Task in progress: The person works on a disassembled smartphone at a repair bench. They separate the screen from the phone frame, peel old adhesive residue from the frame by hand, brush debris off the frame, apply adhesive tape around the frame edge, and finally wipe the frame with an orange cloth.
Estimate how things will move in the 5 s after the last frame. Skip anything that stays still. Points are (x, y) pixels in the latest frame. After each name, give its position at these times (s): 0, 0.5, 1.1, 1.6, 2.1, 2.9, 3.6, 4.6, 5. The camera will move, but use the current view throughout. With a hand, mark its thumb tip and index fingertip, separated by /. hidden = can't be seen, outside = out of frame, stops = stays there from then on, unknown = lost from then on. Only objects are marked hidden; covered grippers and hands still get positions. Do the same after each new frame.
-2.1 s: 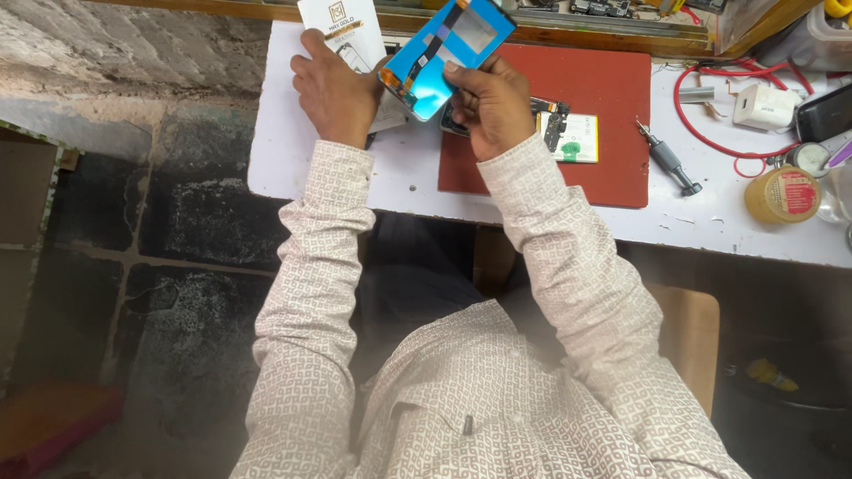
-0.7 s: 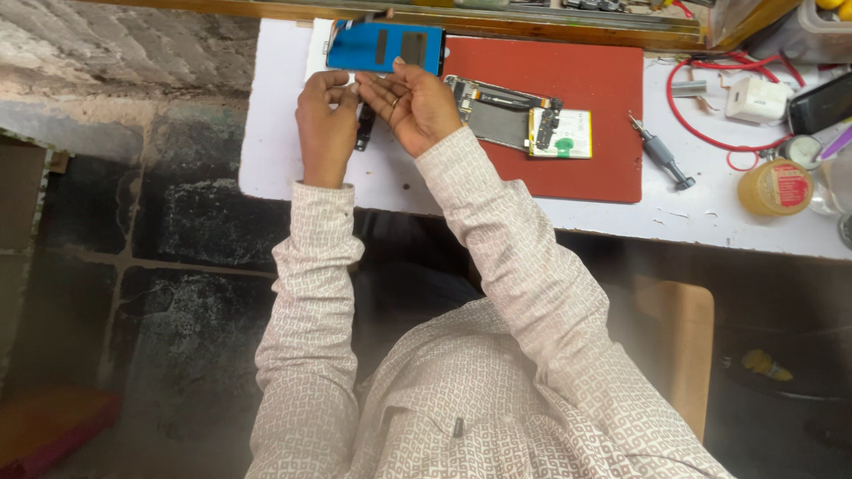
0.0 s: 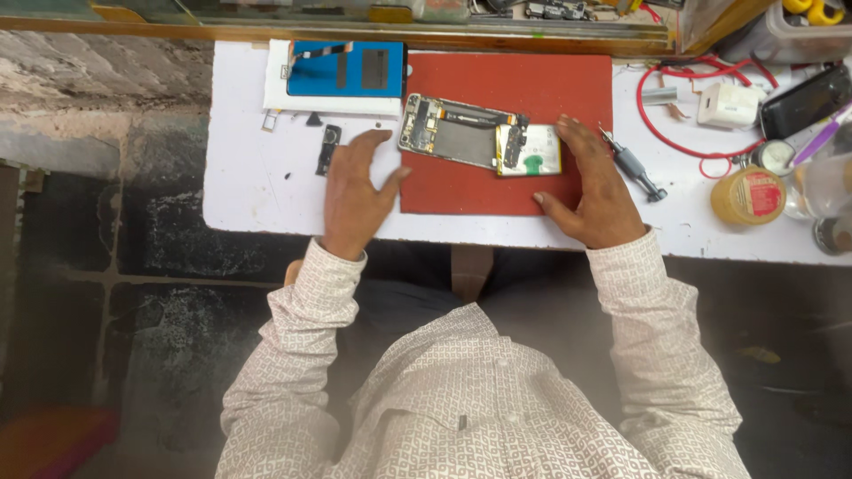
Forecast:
white phone battery with green tab: (530, 150) (543, 158) (560, 185) (550, 147) (331, 103) (280, 163) stops
white-edged phone frame: (463, 133) (483, 117) (488, 142) (487, 157) (491, 153) (491, 153) (492, 155) (511, 168) (513, 171)
grey precision screwdriver: (632, 168) (632, 168) (632, 168) (632, 168) (632, 168) (632, 168) (632, 168) (654, 160) (661, 153)
left hand: (407, 172)/(387, 136) (426, 203)/(418, 171) (442, 191)/(428, 113) (443, 201)/(425, 126) (314, 167)/(294, 154) (250, 188)/(249, 156) (451, 206)/(441, 127) (471, 219)/(468, 138) (472, 212)/(468, 130)
right hand: (539, 199)/(560, 126) (551, 212)/(580, 136) (565, 223)/(595, 126) (551, 191)/(618, 94) (344, 127)/(343, 73) (321, 236)/(310, 207) (549, 194)/(551, 170) (646, 186)/(660, 161) (544, 226)/(565, 155)

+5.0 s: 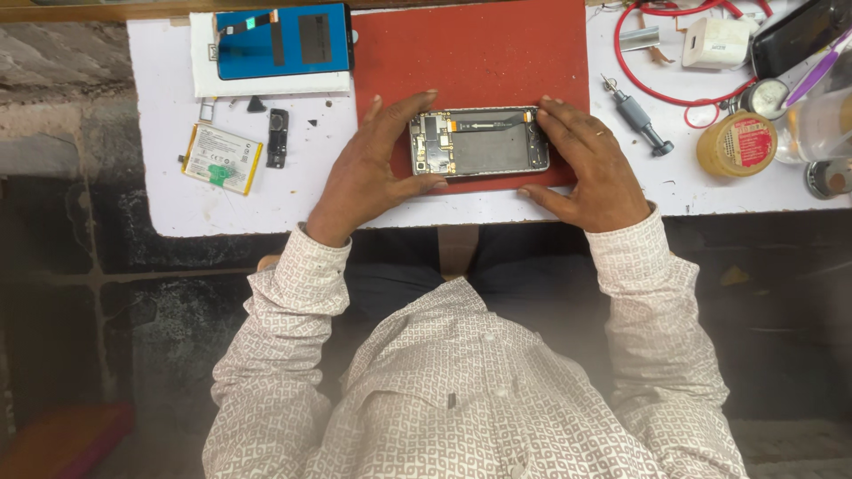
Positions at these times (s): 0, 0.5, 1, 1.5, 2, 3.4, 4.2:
white-edged phone frame: (479, 142) (478, 142) (480, 141) (509, 125) (495, 119) (488, 119) (488, 120)
left hand: (445, 186)/(430, 96) (441, 185)/(426, 97) (442, 180)/(427, 98) (463, 140)/(467, 109) (459, 123)/(455, 84) (444, 118)/(442, 90) (442, 120)/(437, 87)
right hand: (524, 193)/(539, 114) (527, 182)/(534, 135) (543, 166)/(535, 129) (580, 127)/(570, 107) (552, 109)/(552, 82) (651, 157)/(661, 146) (629, 135)/(645, 116)

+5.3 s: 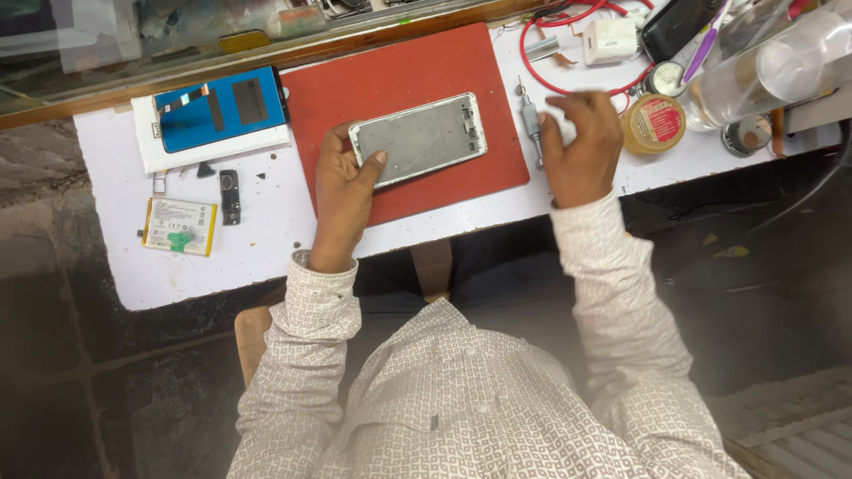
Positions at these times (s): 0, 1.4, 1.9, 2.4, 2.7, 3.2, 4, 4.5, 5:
white-edged phone frame: (418, 141) (404, 145) (408, 144) (419, 140) (428, 138) (428, 139) (454, 136) (442, 142) (422, 147)
small metal scraper blade: (542, 49) (542, 49) (542, 49) (544, 50) (510, 76) (433, 135) (377, 130) (481, 99) (486, 94)
left hand: (381, 155)/(367, 126) (370, 160)/(352, 130) (374, 159)/(355, 127) (386, 157)/(369, 127) (394, 154)/(382, 121) (403, 154)/(392, 122) (410, 154)/(407, 124) stops
right hand: (546, 118)/(552, 106) outside (559, 88)/(559, 77) (548, 58)/(544, 44) (563, 41)/(561, 43) (442, 142)/(441, 118) (398, 128)/(388, 124) (499, 92)/(490, 90) (418, 121)/(407, 120)

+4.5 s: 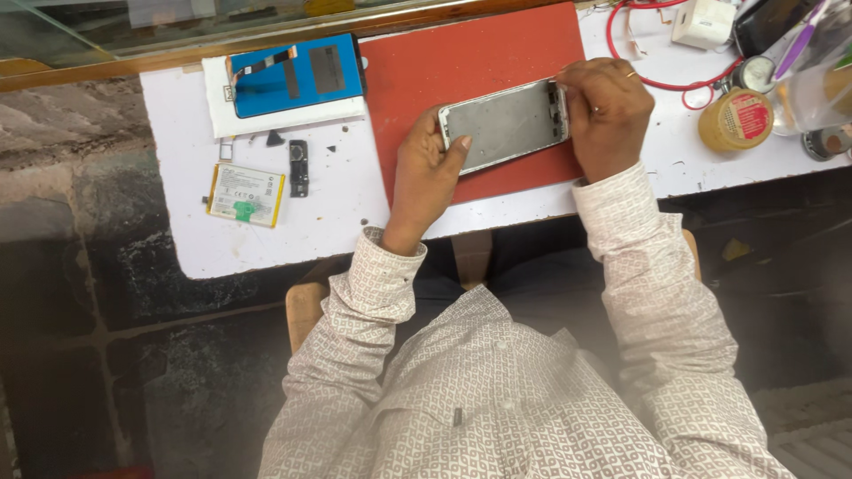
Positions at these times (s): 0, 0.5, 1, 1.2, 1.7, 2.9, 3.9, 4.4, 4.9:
white-edged phone frame: (505, 126) (482, 130) (502, 125) stops
small metal scraper blade: (559, 82) (564, 78) (569, 74) (569, 72) (577, 72) (584, 77) (579, 124) (578, 115) (581, 83)
right hand: (572, 77)/(565, 74) (489, 102)/(481, 100) (578, 75)/(580, 68) (577, 76)/(579, 66) (586, 76)/(585, 60) (588, 81)/(593, 68) (582, 128)/(583, 125) (584, 118)/(583, 112) (594, 88)/(588, 78)

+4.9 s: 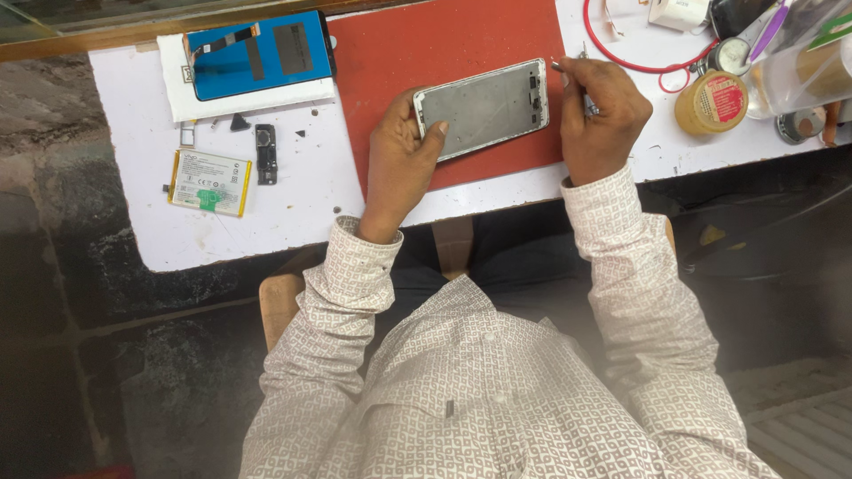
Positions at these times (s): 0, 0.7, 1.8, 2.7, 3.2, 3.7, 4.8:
small metal scraper blade: (558, 67) (553, 62) (559, 113) (554, 101) stops
right hand: (572, 72)/(566, 61) (570, 68)/(560, 53) (572, 117)/(567, 107) (569, 109)/(561, 100) (569, 105)/(563, 93) (567, 106)/(565, 94) (568, 112)/(561, 98)

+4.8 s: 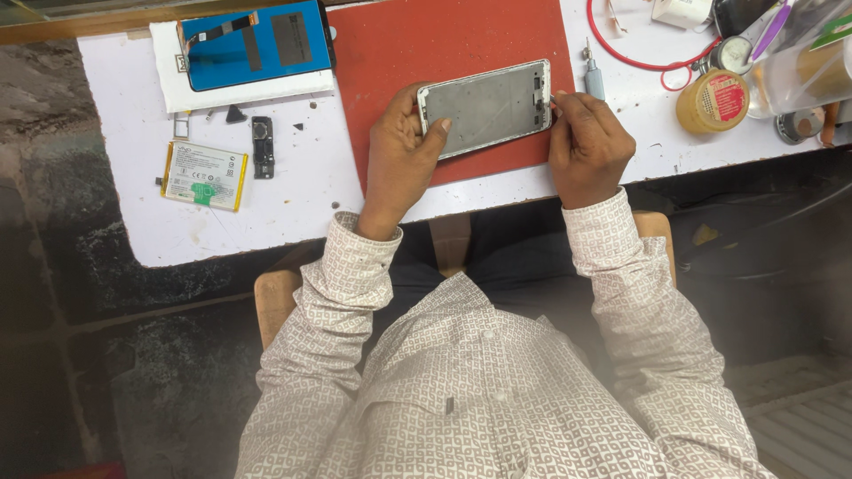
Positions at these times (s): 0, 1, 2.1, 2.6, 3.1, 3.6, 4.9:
white-edged phone frame: (485, 109) (487, 106) (488, 108) (486, 108) (487, 106) (488, 104) (480, 65)
small metal scraper blade: (554, 101) (561, 118) (552, 124) (551, 124) (557, 114) (556, 114) (563, 66)
left hand: (449, 122)/(442, 84) (449, 119)/(441, 82) (450, 121)/(444, 90) (447, 121)/(442, 88) (451, 121)/(445, 90) (450, 119)/(445, 89) outside
right hand: (570, 109)/(562, 93) (574, 125)/(567, 116) (565, 132)/(558, 121) (561, 129)/(557, 118) (570, 124)/(565, 111) (567, 122)/(562, 111) (567, 73)/(577, 65)

